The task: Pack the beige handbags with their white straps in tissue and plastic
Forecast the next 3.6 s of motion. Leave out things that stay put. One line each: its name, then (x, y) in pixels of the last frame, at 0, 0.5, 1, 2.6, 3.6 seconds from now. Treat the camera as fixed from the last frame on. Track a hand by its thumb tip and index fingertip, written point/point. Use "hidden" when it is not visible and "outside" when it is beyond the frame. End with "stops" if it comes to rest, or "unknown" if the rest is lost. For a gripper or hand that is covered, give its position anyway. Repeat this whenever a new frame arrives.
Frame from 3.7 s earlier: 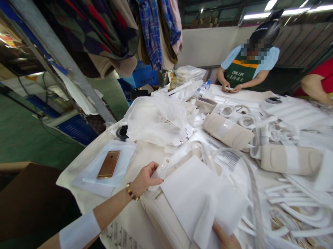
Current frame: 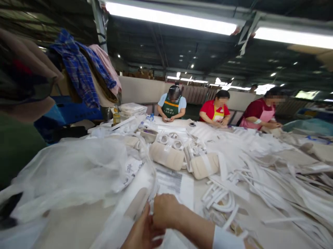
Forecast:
plastic-sleeved handbag strap: (151, 211) (148, 240) outside hidden hidden
right hand: (154, 214)/(157, 208) outside outside unknown

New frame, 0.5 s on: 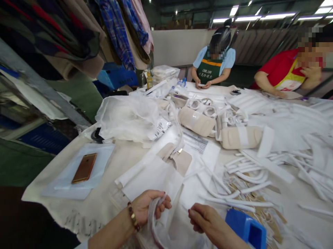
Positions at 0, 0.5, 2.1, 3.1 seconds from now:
plastic-sleeved handbag strap: (176, 172) (176, 192) outside outside
right hand: (187, 209)/(191, 225) (170, 202)/(165, 206) outside/(158, 247) (177, 201)/(171, 205)

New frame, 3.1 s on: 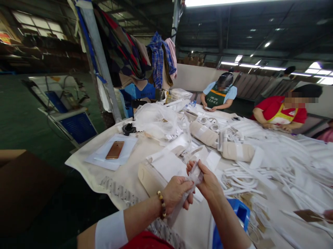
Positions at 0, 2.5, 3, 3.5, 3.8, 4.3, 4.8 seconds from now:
plastic-sleeved handbag strap: (190, 183) hidden hidden (183, 181) (167, 181) (181, 177) (172, 184)

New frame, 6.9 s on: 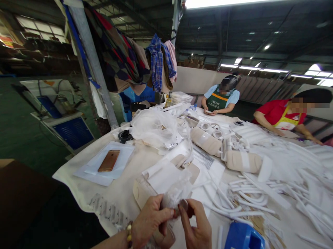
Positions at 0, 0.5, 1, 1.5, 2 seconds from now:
plastic-sleeved handbag strap: (175, 201) (176, 205) (172, 212) (164, 206) (166, 195)
left hand: (178, 209)/(174, 209) (180, 222)/(176, 219) (168, 228)/(168, 224) (166, 214)/(163, 210) (171, 204)/(165, 199)
right hand: (186, 212)/(185, 206) (191, 207)/(185, 205) (182, 209)/(176, 197) (174, 206)/(166, 207) (175, 197)/(170, 185)

